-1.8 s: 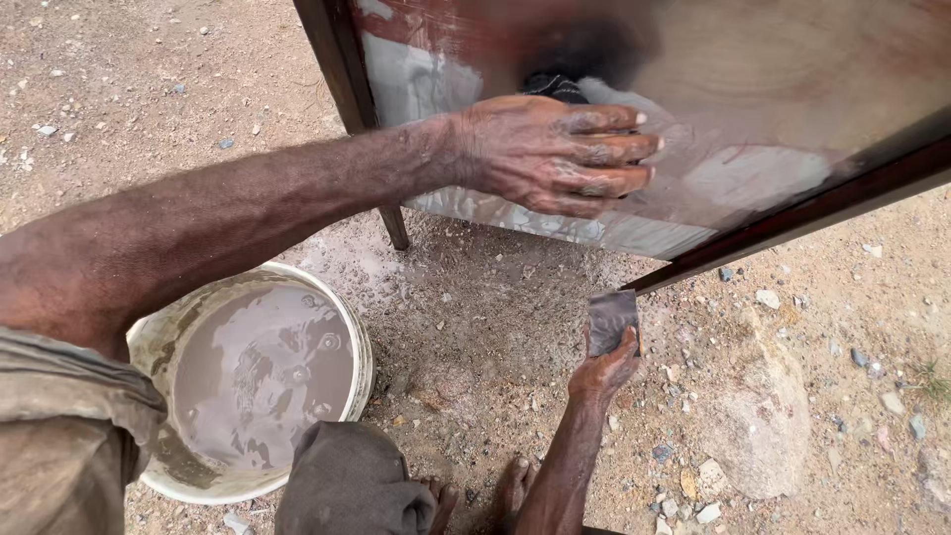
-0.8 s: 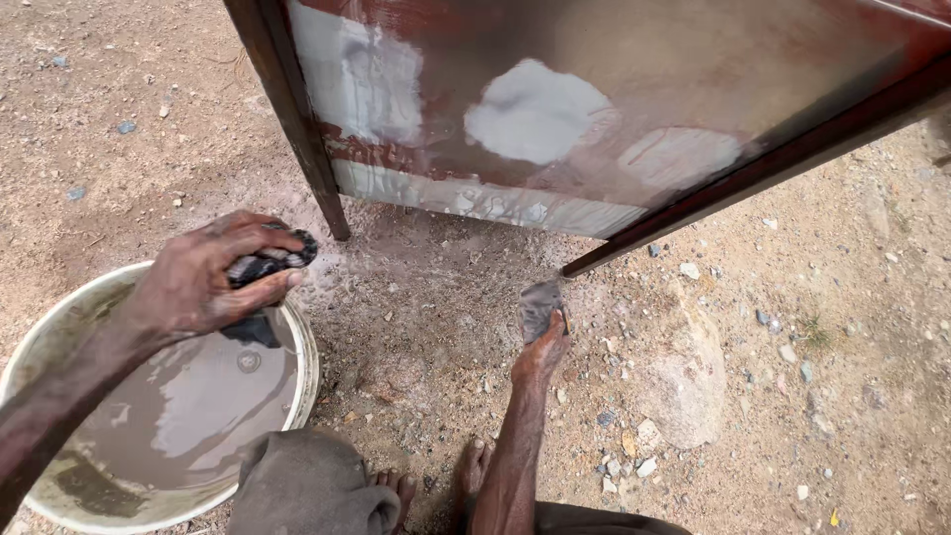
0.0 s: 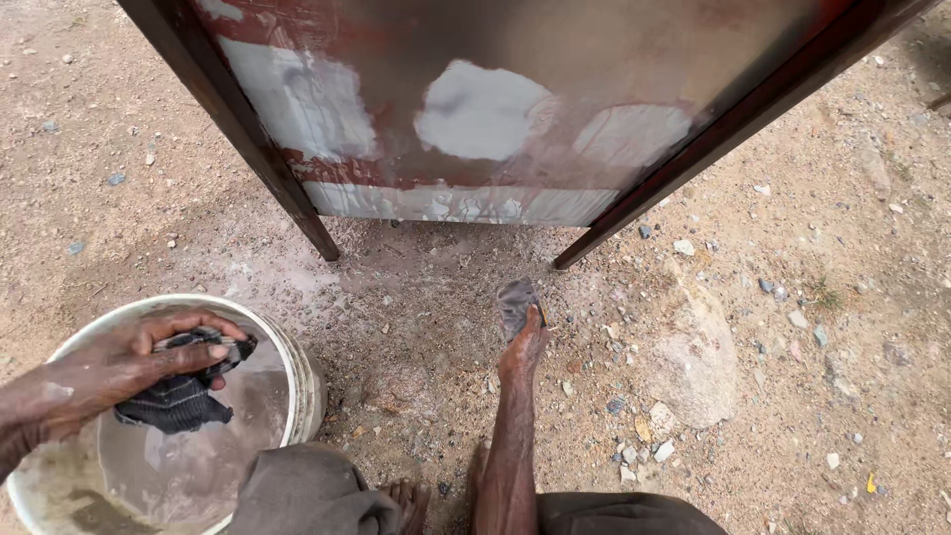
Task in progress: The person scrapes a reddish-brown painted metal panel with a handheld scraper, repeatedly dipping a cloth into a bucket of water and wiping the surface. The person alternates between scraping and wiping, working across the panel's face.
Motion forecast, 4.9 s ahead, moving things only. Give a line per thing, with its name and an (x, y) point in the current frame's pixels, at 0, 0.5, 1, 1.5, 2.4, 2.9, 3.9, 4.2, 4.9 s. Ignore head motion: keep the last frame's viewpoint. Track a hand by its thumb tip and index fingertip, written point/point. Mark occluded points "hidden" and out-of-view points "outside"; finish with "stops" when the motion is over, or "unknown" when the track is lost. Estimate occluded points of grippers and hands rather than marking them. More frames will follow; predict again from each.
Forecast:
dark striped cloth: (181, 389) (393, 249) (549, 145) (749, 84) (513, 176) (459, 157) (83, 512) (119, 495) (129, 463)
flat grey sandpaper scraper: (519, 308) (531, 321) (543, 331) (531, 329) (528, 330) (513, 324) (427, 294) (384, 279) (593, 184)
left hand: (228, 357)/(232, 347) (603, 114)/(689, 109) (536, 195)/(584, 186) (675, 118)/(761, 122) (508, 221)/(551, 238) (486, 191)/(529, 184) (111, 508)/(84, 484) (145, 494)/(116, 468) (170, 436)/(151, 412)
right hand: (542, 297)/(516, 301) (548, 317)/(544, 315) (564, 332)/(547, 327) (558, 333)/(547, 335) (549, 326)/(533, 320) (535, 319)/(522, 314) (157, 437)/(173, 428) (371, 301)/(388, 262) (564, 193)/(615, 192)

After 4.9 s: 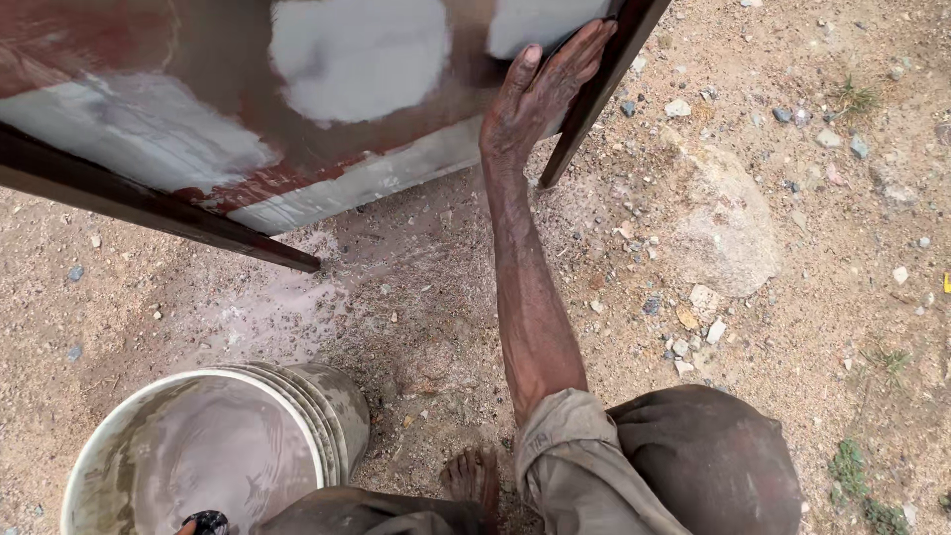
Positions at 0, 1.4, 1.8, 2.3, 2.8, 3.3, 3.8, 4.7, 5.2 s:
dark striped cloth: (205, 523) (216, 531) (221, 528) (238, 530) (235, 524) (227, 529) (228, 531) (219, 526) (231, 526)
flat grey sandpaper scraper: (547, 62) (540, 64) (529, 65) (348, 61) outside outside (309, 20) (363, 118) (364, 82)
left hand: (232, 486)/(205, 472) (244, 503)/(214, 485) (250, 505)/(218, 487) (260, 520)/(225, 505) (259, 528)/(220, 509) (248, 527)/(213, 506) (250, 526)/(212, 503) (242, 525)/(207, 505) (252, 527)/(220, 507)
right hand: (516, 88)/(577, 62) (517, 78)/(573, 46) (481, 87)/(542, 47) (318, 119)/(330, 45) (287, 27)/outside (307, 86)/outside (287, 99)/(305, 17) (360, 141)/(307, 102) (380, 121)/(337, 75)

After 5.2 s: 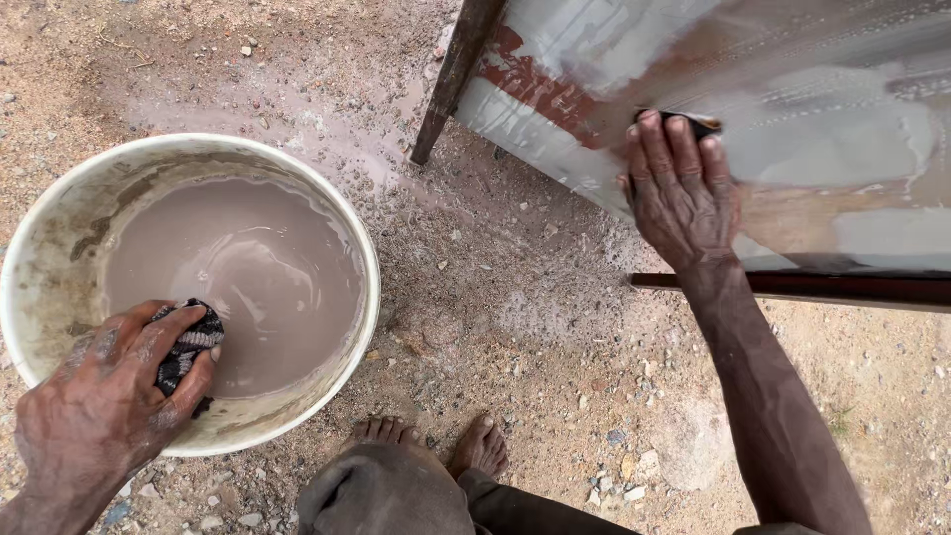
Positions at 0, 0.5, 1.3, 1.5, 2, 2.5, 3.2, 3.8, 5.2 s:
dark striped cloth: (187, 349) (189, 344) (169, 357) (170, 358) (173, 357) (181, 351) (177, 350) (172, 354) (183, 349)
flat grey sandpaper scraper: (676, 140) (835, 96) (712, 184) (622, 120) (690, 160) (866, 144) (839, 207) (698, 167) (728, 184)
left hand: (208, 368)/(190, 321) (207, 365)/(184, 319) (185, 377)/(176, 329) (186, 373)/(178, 330) (181, 379)/(173, 330) (191, 368)/(181, 323) (182, 377)/(174, 327) (188, 366)/(191, 334) (200, 366)/(190, 320)
right hand: (644, 172)/(669, 114) (732, 152)/(802, 111) (587, 141)/(672, 143) (573, 130)/(655, 135) (597, 130)/(692, 131) (685, 131)/(780, 146) (712, 155)/(807, 178) (568, 135)/(659, 129) (585, 140)/(678, 132)

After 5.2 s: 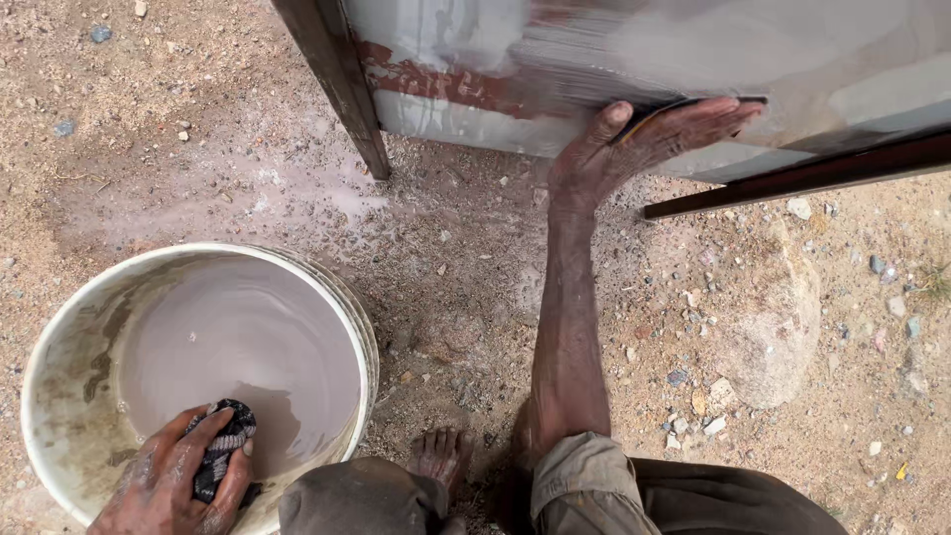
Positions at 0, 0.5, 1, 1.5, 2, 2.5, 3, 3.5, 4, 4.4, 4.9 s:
dark striped cloth: (224, 446) (227, 444) (227, 441) (230, 434) (225, 437) (226, 417) outside (598, 0) outside (728, 117) (411, 247)
flat grey sandpaper scraper: (691, 113) (525, 53) outside (717, 60) (707, 130) (677, 256) (657, 266) (628, 273) (632, 274) (639, 292) (577, 271)
left hand: (245, 456)/(222, 418) (246, 451)/(223, 413) (247, 448)/(225, 409) (250, 451)/(226, 411) (249, 443)/(225, 405) (287, 364)/(280, 338) outside (565, 63)/(654, 80) outside (642, 139)/(705, 142) (407, 253)/(443, 209)
right hand: (519, 118)/(614, 74) (480, 81)/(584, 40) (613, 15)/outside (616, 83)/(738, 38) (627, 144)/(724, 114) (716, 263)/(726, 232) (696, 291)/(685, 255) (671, 292)/(650, 259) (668, 290)/(653, 264) (652, 291)/(659, 279) (569, 291)/(579, 248)

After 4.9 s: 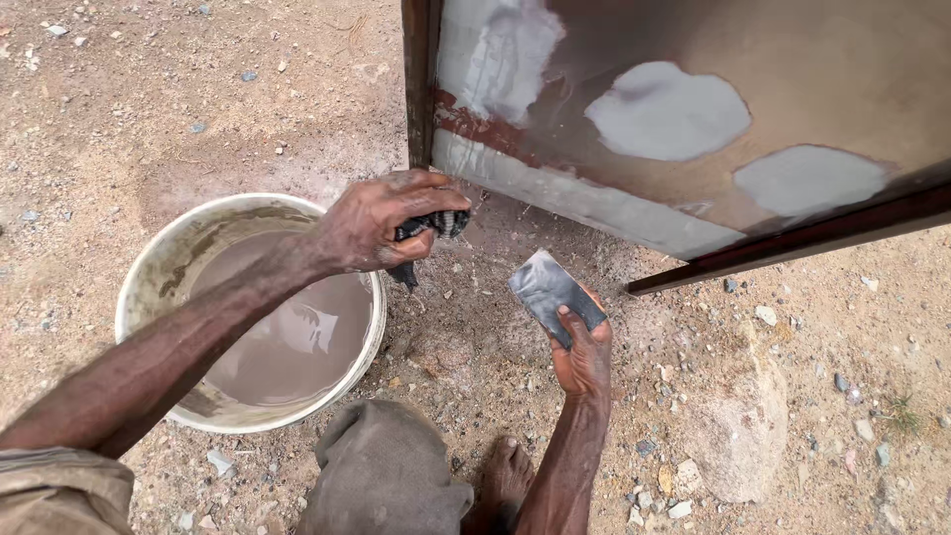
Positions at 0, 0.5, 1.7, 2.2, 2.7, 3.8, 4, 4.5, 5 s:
dark striped cloth: (431, 227) (203, 344) (407, 211) (330, 340) (332, 340) stops
flat grey sandpaper scraper: (556, 296) hidden outside (491, 43) (470, 78) outside outside (474, 67) (489, 74)
left hand: (428, 232)/(460, 204) (227, 344)/(211, 313) (421, 208)/(410, 178) (344, 344)/(334, 313) (347, 341)/(332, 311) (348, 349)/(337, 319) (349, 348)/(336, 325) (352, 350)/(339, 319) (348, 353)/(333, 327)
right hand: (545, 306)/(560, 281) (301, 302)/(291, 295) (511, 53)/(489, 18) (499, 115)/(467, 87) (492, 117)/(460, 98) outside (517, 49)/(488, 27) (490, 108)/(456, 83) (511, 125)/(478, 93)

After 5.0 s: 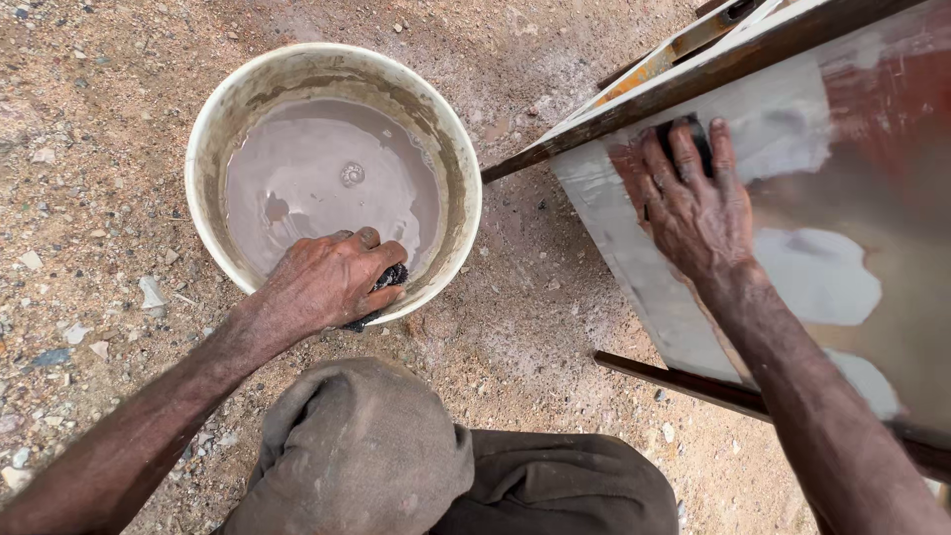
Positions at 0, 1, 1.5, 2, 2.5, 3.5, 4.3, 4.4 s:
flat grey sandpaper scraper: (679, 152) (685, 187) (776, 151) (807, 107) (731, 112) (861, 85) (641, 192) (721, 174)
right hand: (662, 203)/(655, 157) (635, 219)/(658, 162) (693, 189)/(736, 136) (698, 159)/(753, 107) (703, 177)/(685, 128) (764, 168)/(750, 108) (612, 206)/(639, 152) (665, 197)/(704, 148)

